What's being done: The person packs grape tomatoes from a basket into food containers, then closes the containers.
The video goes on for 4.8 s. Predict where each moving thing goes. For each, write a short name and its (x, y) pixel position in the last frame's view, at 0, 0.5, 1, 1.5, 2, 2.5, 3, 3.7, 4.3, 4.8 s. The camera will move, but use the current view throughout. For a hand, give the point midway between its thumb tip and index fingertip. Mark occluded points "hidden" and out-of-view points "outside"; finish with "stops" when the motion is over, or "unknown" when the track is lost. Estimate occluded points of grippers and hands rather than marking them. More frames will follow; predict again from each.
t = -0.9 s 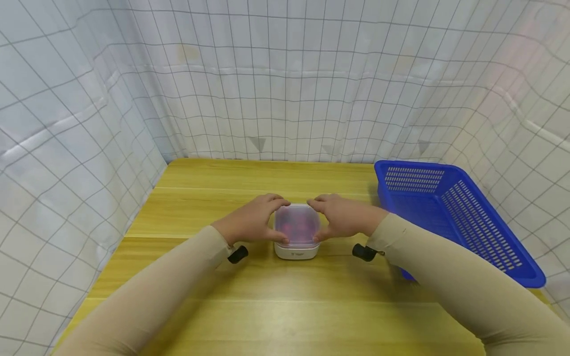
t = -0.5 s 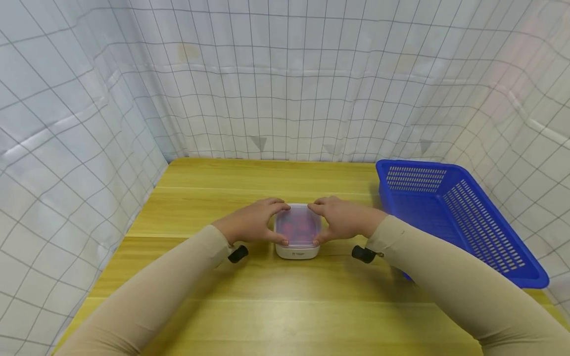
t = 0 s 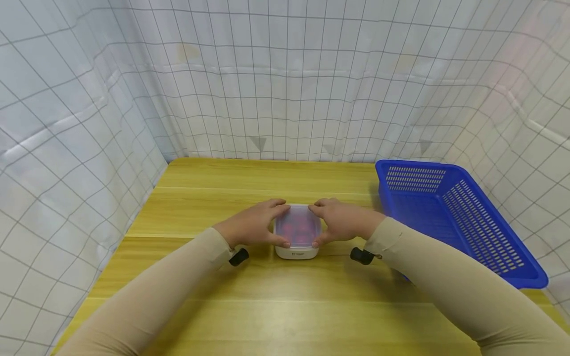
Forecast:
right hand: (301, 225) (303, 226) (303, 227) (303, 227) (303, 228) (302, 227) (302, 228) (308, 237) (304, 234) (291, 227)

